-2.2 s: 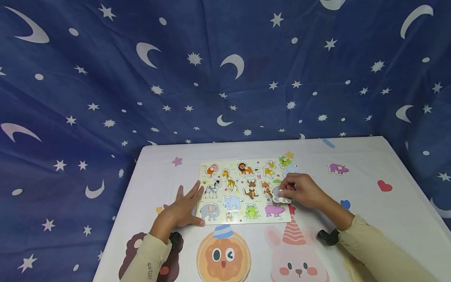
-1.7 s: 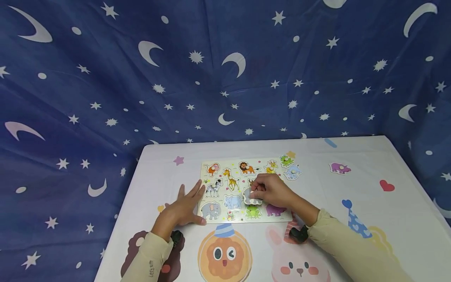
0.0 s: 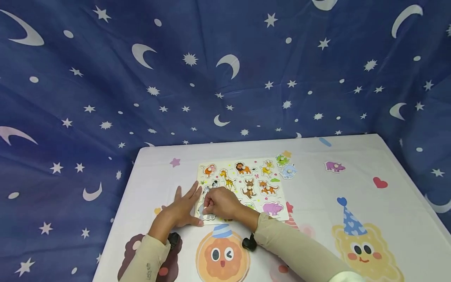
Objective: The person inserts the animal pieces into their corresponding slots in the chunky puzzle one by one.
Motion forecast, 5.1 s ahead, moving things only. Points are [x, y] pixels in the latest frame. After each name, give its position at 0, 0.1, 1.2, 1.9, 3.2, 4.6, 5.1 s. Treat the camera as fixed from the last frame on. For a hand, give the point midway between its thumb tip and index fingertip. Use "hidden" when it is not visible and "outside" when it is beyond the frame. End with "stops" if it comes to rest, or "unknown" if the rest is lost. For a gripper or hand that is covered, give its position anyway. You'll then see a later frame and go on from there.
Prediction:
light blue hippo puzzle piece: [288, 171] [288, 171] [288, 171] [288, 171] [288, 174] [283, 180] [274, 182]
right hand: [204, 211] [204, 211] [226, 189] [283, 165] [290, 174] [286, 179] [276, 182]

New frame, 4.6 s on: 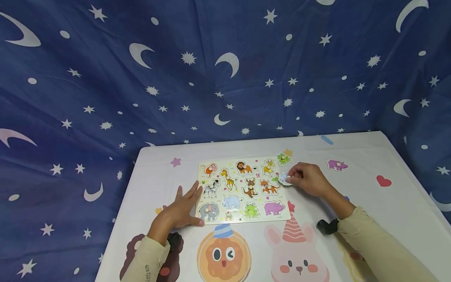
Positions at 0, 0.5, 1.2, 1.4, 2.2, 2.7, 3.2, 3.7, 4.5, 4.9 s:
light blue hippo puzzle piece: [285, 179] [275, 181] [255, 189] [248, 192] [228, 201] stops
right hand: [288, 178] [278, 182] [256, 190] [248, 192] [229, 200] [229, 202] [229, 203] [229, 203] [240, 198] [254, 180]

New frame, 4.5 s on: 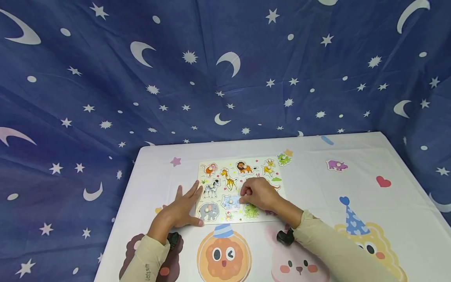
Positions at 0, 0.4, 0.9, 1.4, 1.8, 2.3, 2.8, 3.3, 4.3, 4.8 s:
green frog puzzle piece: [284, 159] [284, 159] [284, 159] [284, 160] [287, 161] [293, 169] [294, 176] [287, 182] [262, 200] [255, 204]
right hand: [240, 198] [254, 180] [277, 155] [282, 158] [287, 161] [292, 169] [295, 175] [288, 180] [262, 198] [254, 203]

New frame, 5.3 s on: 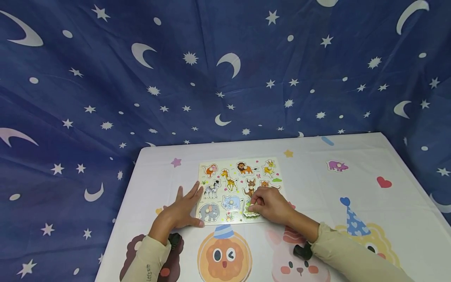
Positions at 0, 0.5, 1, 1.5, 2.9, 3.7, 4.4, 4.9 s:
right hand: [250, 208] [249, 210] [250, 211] [249, 212] [285, 183] [333, 164] [337, 166] [335, 169]

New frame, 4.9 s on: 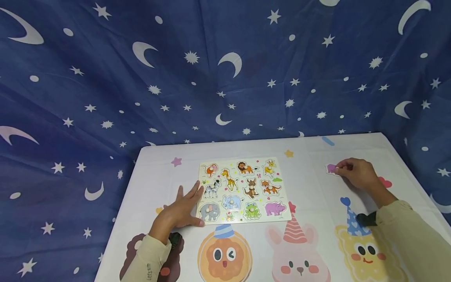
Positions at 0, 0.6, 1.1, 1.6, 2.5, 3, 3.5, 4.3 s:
purple rhino puzzle piece: [335, 169] [321, 181] [305, 190] [292, 197] [278, 205] [273, 207] stops
right hand: [335, 169] [321, 180] [306, 190] [292, 198] [278, 205] [273, 208] stops

